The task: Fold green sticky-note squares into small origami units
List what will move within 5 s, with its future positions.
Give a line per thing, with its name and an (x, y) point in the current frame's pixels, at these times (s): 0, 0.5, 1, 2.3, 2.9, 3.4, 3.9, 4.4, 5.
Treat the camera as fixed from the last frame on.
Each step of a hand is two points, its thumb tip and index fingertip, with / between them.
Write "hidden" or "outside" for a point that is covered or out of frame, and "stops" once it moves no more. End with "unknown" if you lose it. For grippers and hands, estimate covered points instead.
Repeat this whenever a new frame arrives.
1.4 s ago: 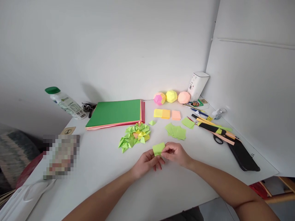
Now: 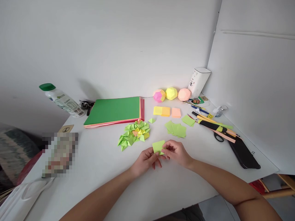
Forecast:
green sticky-note square: (159, 147) (158, 148) (158, 148) (159, 148) (161, 153) (158, 148) (158, 149) stops
left hand: (160, 152)/(163, 154) (160, 151)/(162, 156) (160, 151)/(160, 155) (160, 151)/(159, 156) (160, 154)/(160, 159) (159, 151)/(156, 156) (160, 152)/(157, 157) (162, 155)/(159, 159) (161, 154)/(161, 158)
right hand: (162, 151)/(164, 149) (162, 150)/(166, 154) (161, 150)/(167, 155) (161, 150)/(167, 157) (162, 157)/(163, 157) (168, 152)/(169, 152) (162, 155)/(164, 157) stops

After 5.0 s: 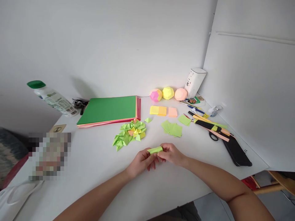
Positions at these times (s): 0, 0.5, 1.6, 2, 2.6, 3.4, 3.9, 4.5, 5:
left hand: (158, 153)/(158, 158) (158, 153)/(157, 158) (157, 154)/(153, 158) (156, 151)/(154, 155) (155, 150)/(153, 153) (155, 150)/(156, 155) stops
right hand: (160, 154)/(160, 156) (157, 151)/(160, 156) (160, 148)/(159, 150) (157, 155)/(159, 161) (162, 154)/(155, 150) (158, 154)/(158, 155) (158, 150)/(161, 152) (159, 149)/(160, 148) (159, 148)/(161, 154)

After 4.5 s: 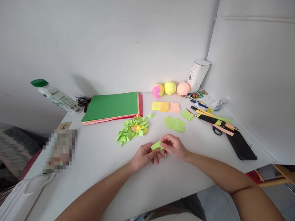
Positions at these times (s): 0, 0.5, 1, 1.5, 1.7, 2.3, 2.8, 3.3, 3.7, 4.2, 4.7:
right hand: (161, 144)/(162, 143) (161, 143)/(164, 149) stops

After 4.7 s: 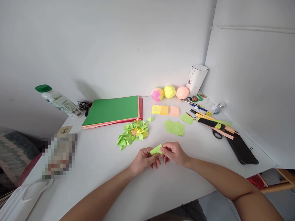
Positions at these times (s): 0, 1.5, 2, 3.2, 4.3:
left hand: (161, 154)/(158, 159) (160, 157)/(158, 158) (156, 150)/(157, 150) (159, 153)/(158, 156) (159, 152)/(156, 158)
right hand: (161, 149)/(163, 155) (160, 152)/(159, 154) (161, 149)/(159, 148) (162, 154)/(162, 156) (166, 152)/(164, 148)

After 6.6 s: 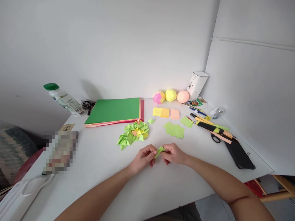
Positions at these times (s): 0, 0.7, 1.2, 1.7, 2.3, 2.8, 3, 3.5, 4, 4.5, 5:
left hand: (157, 151)/(155, 156) (159, 155)/(155, 155) (158, 151)/(154, 152) (157, 151)/(153, 151) (154, 146)/(154, 147) (156, 155)/(161, 146) (157, 156)/(162, 147) (158, 155)/(161, 146) (156, 153)/(156, 145) (156, 155)/(160, 147) (157, 155)/(160, 150)
right hand: (162, 155)/(165, 157) (163, 156)/(169, 158) (161, 154)/(159, 147) (161, 152)/(163, 151) (160, 151)/(165, 151) (160, 152)/(164, 154) (160, 153)/(164, 155) (160, 152)/(164, 153) (160, 153)/(162, 154) (160, 151)/(162, 152) (160, 152)/(161, 149)

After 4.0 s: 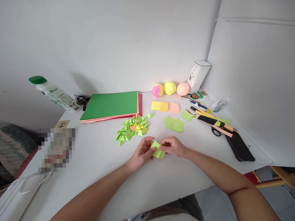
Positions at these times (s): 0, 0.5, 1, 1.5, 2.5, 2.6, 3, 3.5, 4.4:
left hand: (155, 148)/(155, 140) (155, 150)/(160, 142) (157, 150)/(159, 145) (157, 151)/(160, 150) (158, 151)/(157, 156) (158, 150)/(157, 156) (157, 149)/(156, 148) (155, 146)/(156, 148) (155, 146)/(152, 149)
right hand: (159, 148)/(161, 149) (160, 146)/(162, 147) (160, 147)/(161, 144) (160, 146)/(159, 145) (161, 144)/(160, 148) (162, 142)/(159, 147) (161, 143)/(160, 147) (160, 146)/(156, 146) (160, 148)/(157, 150)

